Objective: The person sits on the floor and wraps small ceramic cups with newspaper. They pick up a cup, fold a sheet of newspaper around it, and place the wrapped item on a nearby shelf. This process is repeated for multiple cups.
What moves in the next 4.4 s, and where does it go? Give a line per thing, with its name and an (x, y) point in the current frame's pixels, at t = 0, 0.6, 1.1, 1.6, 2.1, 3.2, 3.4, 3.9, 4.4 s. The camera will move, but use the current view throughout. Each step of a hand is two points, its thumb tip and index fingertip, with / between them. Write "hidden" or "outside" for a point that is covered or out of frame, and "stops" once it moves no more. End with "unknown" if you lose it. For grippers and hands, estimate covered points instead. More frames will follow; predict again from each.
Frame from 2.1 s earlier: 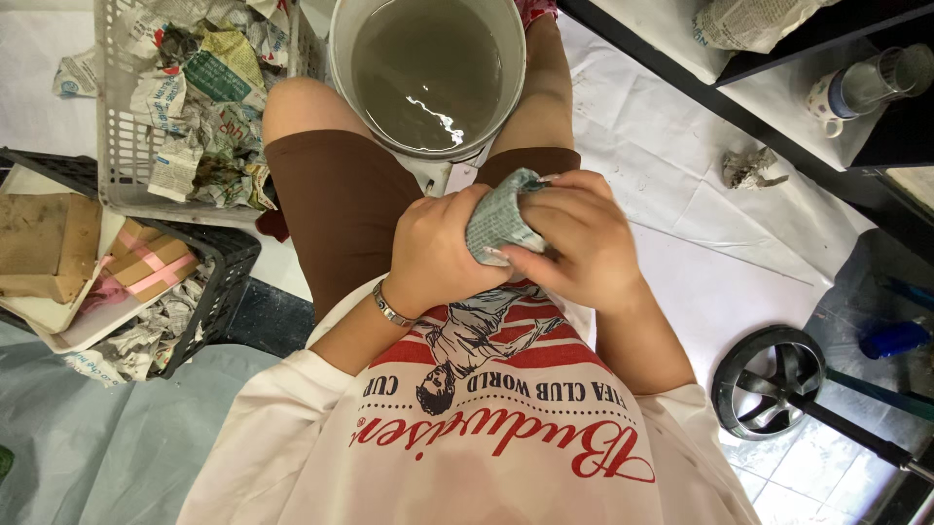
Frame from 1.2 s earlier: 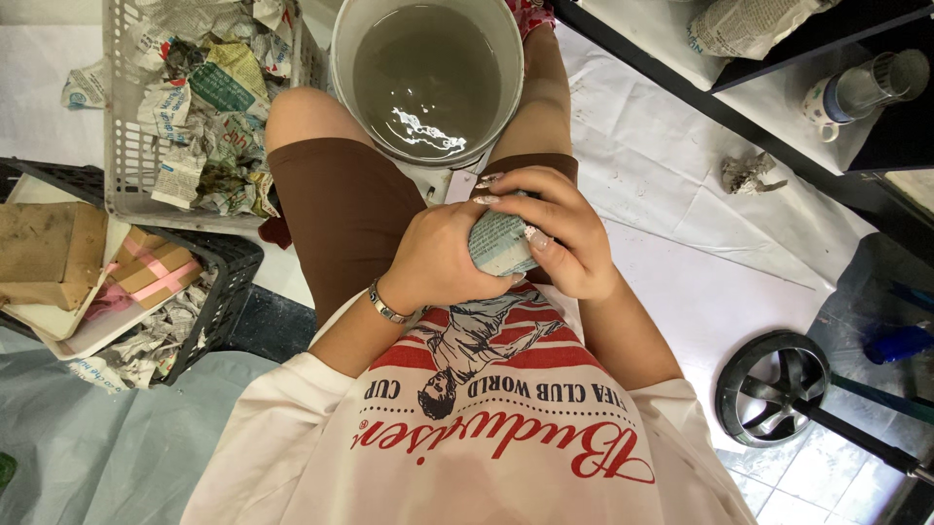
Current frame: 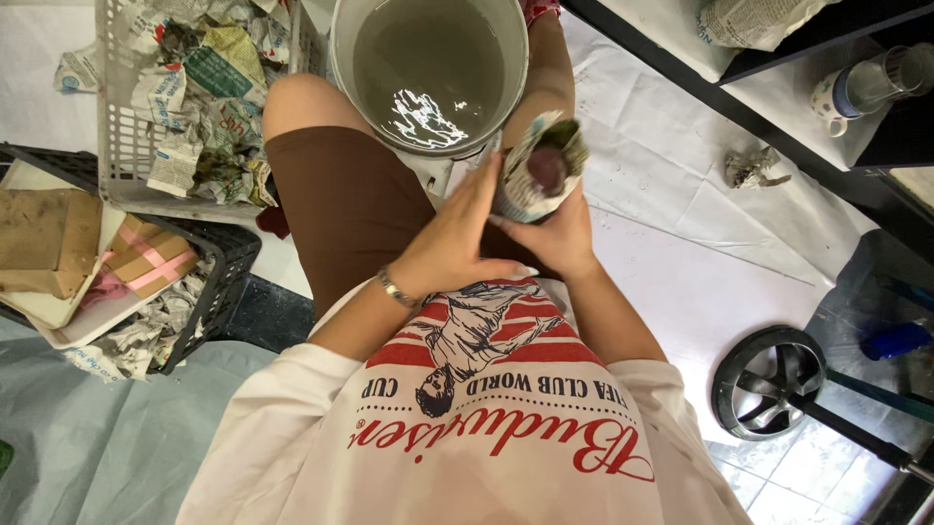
cup wrapped in blue-green newspaper: (539, 169) (522, 222) (514, 230) (505, 226) (504, 218) (513, 227) (514, 227) (515, 237) (518, 209)
left hand: (521, 270)/(494, 153) (528, 262)/(525, 202) (530, 262)/(526, 213) (524, 252)/(515, 192) (522, 236)/(512, 204) (521, 254)/(523, 215) (525, 257)/(525, 214) (520, 267)/(526, 212) (509, 230)/(495, 178)
right hand: (497, 220)/(543, 150) (542, 234)/(538, 184) (511, 217)/(502, 200) (478, 243)/(504, 191) (509, 207)/(507, 190) (505, 245)/(493, 210) (508, 240)/(494, 208) (514, 261)/(495, 225) (554, 177)/(543, 165)

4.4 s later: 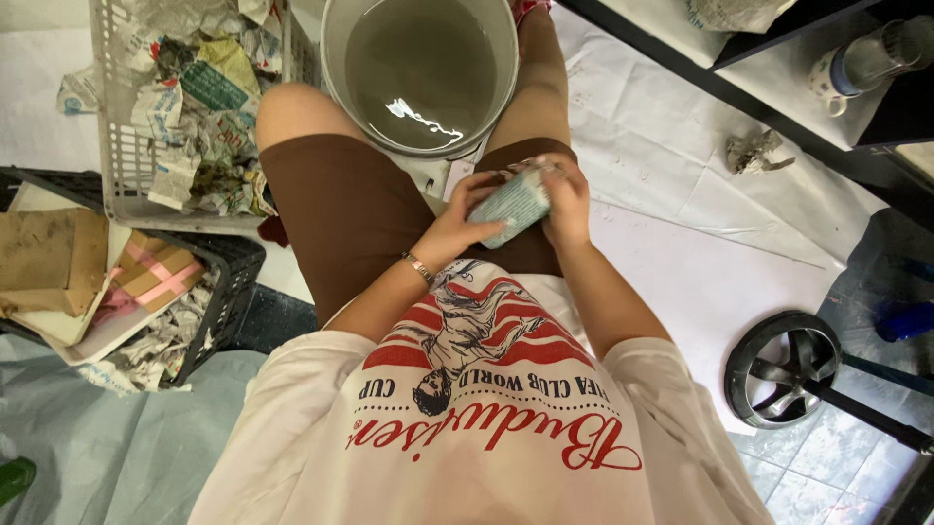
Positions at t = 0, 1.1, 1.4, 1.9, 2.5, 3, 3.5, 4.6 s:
cup wrapped in blue-green newspaper: (512, 204) (527, 209) (528, 211) (510, 191) (550, 231) outside outside outside
left hand: (503, 226)/(488, 174) (539, 236)/(509, 208) (540, 233)/(511, 205) (517, 193)/(493, 149) (552, 246)/(598, 211) (449, 215)/(434, 146) (388, 226)/(369, 183) (394, 208)/(385, 174)
right hand: (547, 171)/(535, 159) (569, 158)/(537, 156) (565, 156)/(529, 162) (572, 192)/(535, 173) (524, 237)/(525, 180) outside outside outside

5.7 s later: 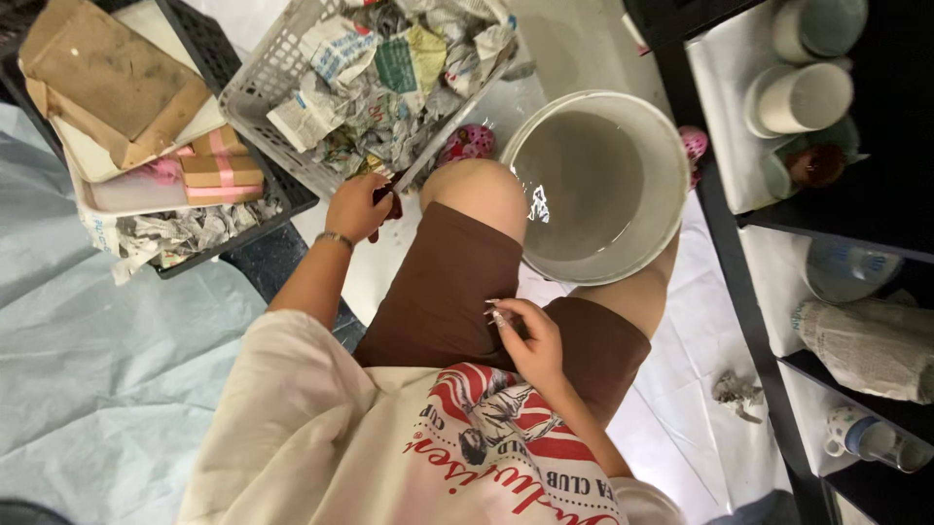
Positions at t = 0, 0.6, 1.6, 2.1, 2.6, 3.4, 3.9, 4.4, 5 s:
crumpled newspaper sheet with blue lettering: hidden hidden hidden (435, 118) (426, 132) (573, 291) (605, 372) (647, 359) (659, 359)
left hand: (389, 197)/(383, 183) (404, 172)/(403, 154) (425, 160)/(436, 152) (425, 135)/(420, 132) (394, 149)/(397, 125) (514, 274)/(542, 252) (574, 410)/(618, 306) (582, 372)/(602, 355) (597, 369)/(609, 346)
right hand: (503, 321)/(502, 303) (501, 320)/(496, 306) (504, 295)/(500, 288) (508, 297)/(505, 290) (521, 273)/(527, 238) (619, 318)/(628, 306) (629, 362)/(657, 336) (702, 368)/(723, 367) (709, 359)/(725, 337)

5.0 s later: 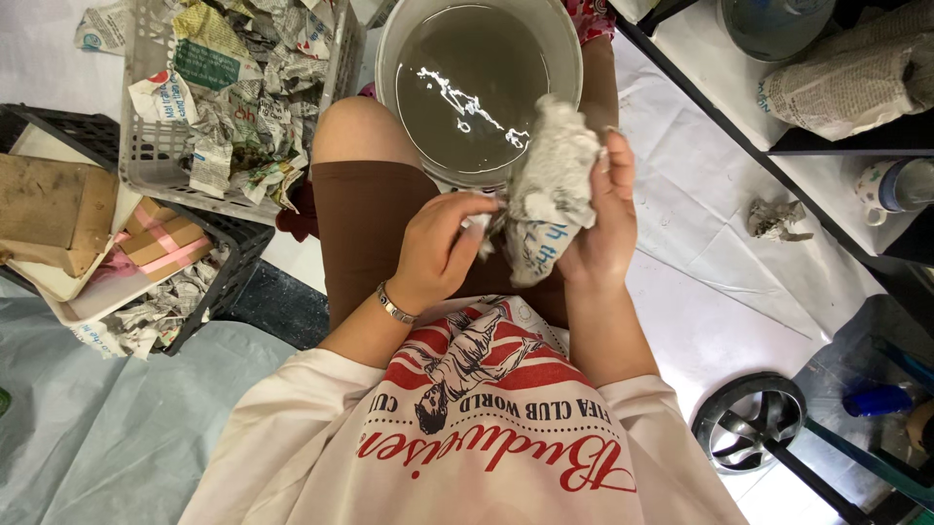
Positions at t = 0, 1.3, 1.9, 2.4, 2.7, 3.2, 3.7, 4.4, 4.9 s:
crumpled newspaper sheet with blue lettering: (549, 190) (515, 190) (472, 161) (457, 143) (440, 136) (310, 153) (359, 245) (322, 150) hidden
newspaper strip with blue 'Đánh Ngọc' logo: hidden hidden hidden hidden hidden (619, 163) (396, 142) (461, 221) (467, 205)
left hand: (486, 226)/(494, 201) (498, 230)/(485, 150) (397, 163)/(403, 150) (411, 176)/(433, 152) (372, 164)/(405, 143) (242, 172)/(261, 151) (324, 201)/(304, 149) (335, 174)/(292, 133) (385, 183)/(363, 126)
right hand: (602, 166)/(606, 136) (528, 214)/(593, 136) (594, 195)/(581, 187) (476, 259)/(531, 157) (530, 192)/(538, 162) (683, 149)/(672, 144) (412, 155)/(406, 132) (460, 210)/(455, 192) (472, 199)/(470, 169)

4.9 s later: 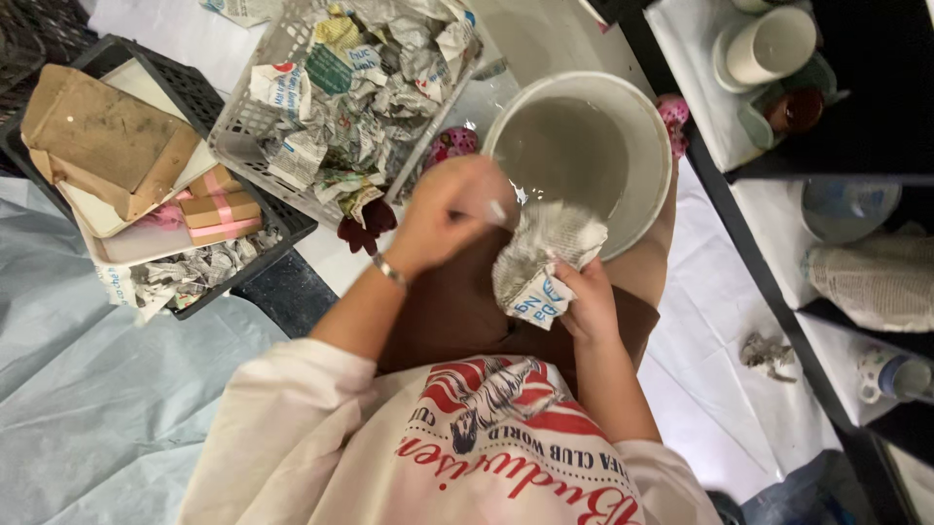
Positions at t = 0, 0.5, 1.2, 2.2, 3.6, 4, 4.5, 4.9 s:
newspaper strip with blue 'Đánh Ngọc' logo: (546, 262) (546, 308) (597, 330) (585, 353) (631, 257) (637, 276) (624, 294) (609, 275)
left hand: (484, 221)/(482, 166) (570, 281)/(561, 266) (604, 300)/(598, 290) (584, 279)/(583, 273) (592, 302)/(579, 300) (594, 321)/(587, 313) (595, 326)/(602, 301) (572, 260)/(582, 263)
right hand: (554, 260)/(557, 231) (568, 300)/(567, 273) (641, 313)/(634, 299) (632, 321)/(627, 313) (624, 299)/(609, 291) (654, 316)/(644, 293) (663, 306)/(650, 295) (645, 308)/(630, 301)

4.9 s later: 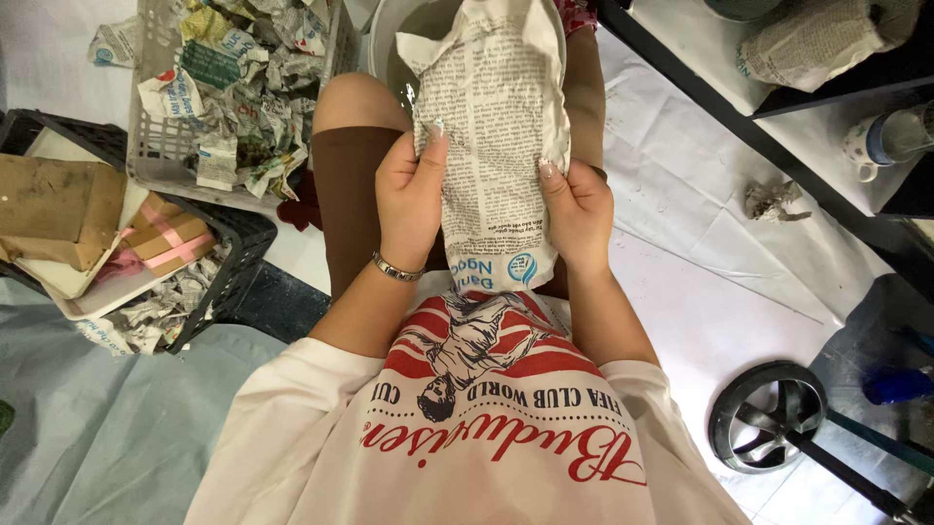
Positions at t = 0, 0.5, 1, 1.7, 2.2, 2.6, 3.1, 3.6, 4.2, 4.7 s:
newspaper strip with blue 'Đánh Ngọc' logo: (492, 146) (480, 175) (496, 209) (516, 138) (513, 209) (507, 201) (521, 211) (583, 172) (575, 183) (574, 181)
small slender clear glass: hidden hidden hidden hidden hidden hidden hidden (598, 203) (550, 268) (563, 269)
left hand: (438, 138)/(456, 142) (423, 104)/(429, 88) (427, 104)/(453, 106) (487, 191)/(479, 136) (508, 237)/(515, 217) (501, 240)/(510, 216) (515, 247)/(523, 224) (567, 248)/(571, 213) (559, 221)/(560, 171) (521, 304)/(563, 269)
right hand: (547, 169)/(536, 171) (520, 191)/(519, 193) (524, 174)/(518, 117) (585, 129)/(571, 131) (803, 13)/(784, 6) outside unknown

